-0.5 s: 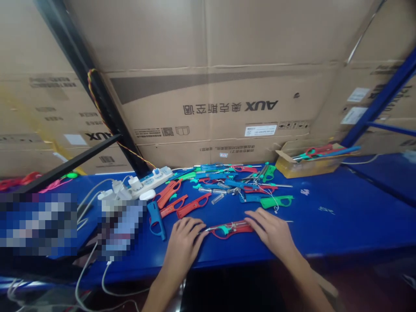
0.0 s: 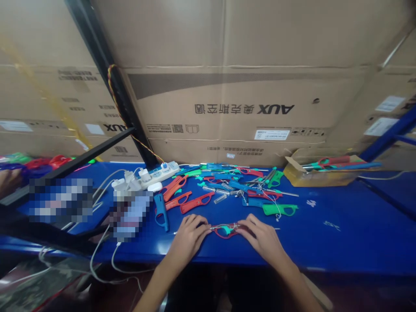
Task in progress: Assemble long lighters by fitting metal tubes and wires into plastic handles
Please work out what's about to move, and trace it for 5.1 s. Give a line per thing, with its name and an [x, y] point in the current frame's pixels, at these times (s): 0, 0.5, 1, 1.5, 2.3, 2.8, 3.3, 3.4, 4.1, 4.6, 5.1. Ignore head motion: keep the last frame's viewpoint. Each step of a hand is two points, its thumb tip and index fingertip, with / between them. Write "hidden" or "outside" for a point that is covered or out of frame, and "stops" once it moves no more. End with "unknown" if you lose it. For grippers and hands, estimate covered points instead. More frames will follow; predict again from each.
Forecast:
red plastic handle half shell: [197, 203] [197, 203] [197, 203] [197, 203] [197, 203] [197, 203] [201, 199] [201, 200] [231, 224] stops
left hand: [210, 228]/[212, 229] [206, 228]/[210, 227] [207, 229]/[212, 220] [225, 236]/[226, 226] [224, 233]/[221, 224] [210, 214]/[208, 203] [207, 202]/[210, 193] [206, 202]/[209, 195] [228, 229]/[221, 209] [211, 219]/[214, 218] [213, 219]/[215, 218]
right hand: [239, 229]/[237, 224] [239, 229]/[236, 225] [243, 226]/[241, 217] [238, 231]/[237, 229] [242, 226]/[238, 227] [248, 225]/[243, 219] [255, 222]/[251, 217] [255, 223]/[250, 218] [241, 233]/[237, 222] [244, 227]/[240, 219] [244, 225]/[241, 219]

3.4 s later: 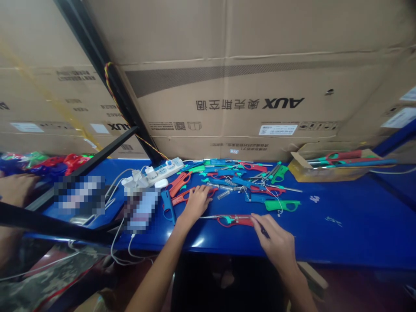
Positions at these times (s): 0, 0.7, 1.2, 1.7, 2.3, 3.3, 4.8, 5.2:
red plastic handle half shell: [205, 195] [233, 220] [234, 219] [234, 219] [233, 218] [231, 216] [232, 212] [236, 208]
left hand: [210, 198]/[213, 191] [230, 226]/[224, 207] [214, 215]/[217, 213] [216, 215]/[219, 214] [213, 215]/[217, 214] [210, 212]/[215, 209] [215, 216]/[214, 208] [224, 221]/[224, 213]
right hand: [256, 221]/[251, 215] [242, 230]/[238, 218] [246, 222]/[242, 215] [246, 221]/[243, 215] [245, 221]/[240, 216] [245, 221]/[238, 215] [247, 219]/[243, 212] [250, 217]/[245, 209]

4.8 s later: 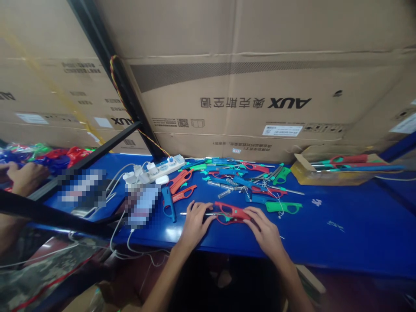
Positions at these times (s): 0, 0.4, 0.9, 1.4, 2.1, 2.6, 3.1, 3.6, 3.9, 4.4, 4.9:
left hand: [215, 214]/[215, 207] [224, 220]/[224, 212] [224, 221]/[224, 214] [224, 220]/[223, 216] [215, 213]/[214, 207] [213, 215]/[215, 214] [213, 214]/[214, 213] [212, 214]/[215, 214] [213, 214]/[215, 213] [212, 214]/[217, 212] [212, 215]/[215, 205]

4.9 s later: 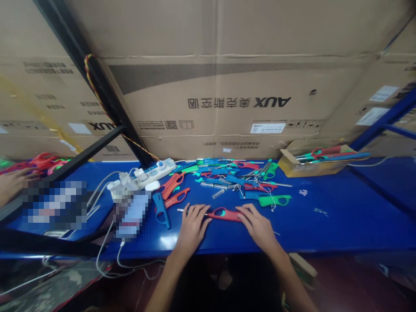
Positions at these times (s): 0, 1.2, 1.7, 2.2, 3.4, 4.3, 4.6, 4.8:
small thin screwdriver: [276, 233] [274, 229] [274, 228] [279, 230] hidden [276, 224] stops
left hand: [208, 217]/[210, 207] [200, 219]/[202, 214] [212, 223]/[216, 222] [212, 218]/[215, 215] [231, 219]/[232, 212] [224, 215]/[230, 208] [225, 216]/[230, 208] [227, 217]/[232, 208]
right hand: [240, 214]/[236, 210] [238, 222]/[235, 219] [238, 222]/[235, 221] [244, 215]/[242, 210] [319, 213]/[318, 217] [247, 212]/[240, 210] stops

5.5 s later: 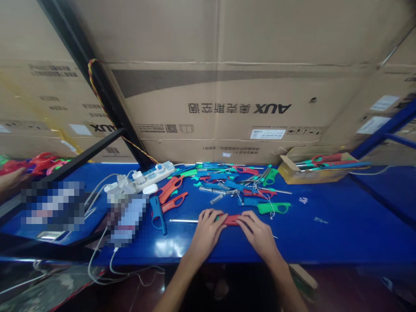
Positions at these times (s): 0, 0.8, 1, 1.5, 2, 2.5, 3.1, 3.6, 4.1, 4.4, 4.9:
small thin screwdriver: [274, 237] [256, 211] [255, 213] [253, 212] [251, 212] [251, 212] [257, 215] [255, 213] [252, 210] stops
right hand: [241, 221]/[237, 219] [256, 213]/[260, 200] [257, 212]/[261, 203] [253, 210]/[259, 204] [251, 211]/[255, 201] [249, 214]/[251, 202] [256, 217]/[259, 208] [257, 217]/[256, 207] [253, 214]/[245, 204] [251, 213]/[244, 202] [253, 214]/[248, 198]

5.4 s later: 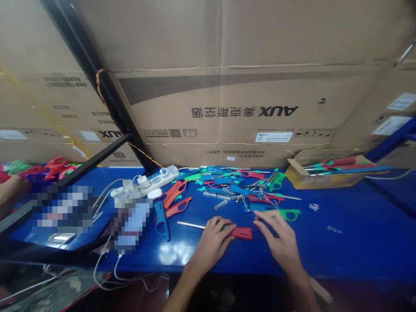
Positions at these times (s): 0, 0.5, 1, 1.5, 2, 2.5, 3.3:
right hand: [258, 221]/[254, 211] [260, 220]/[252, 211] [259, 223]/[250, 211] [262, 223]/[253, 210] [257, 226]/[249, 219] [265, 221]/[258, 207] [258, 222]/[249, 217]

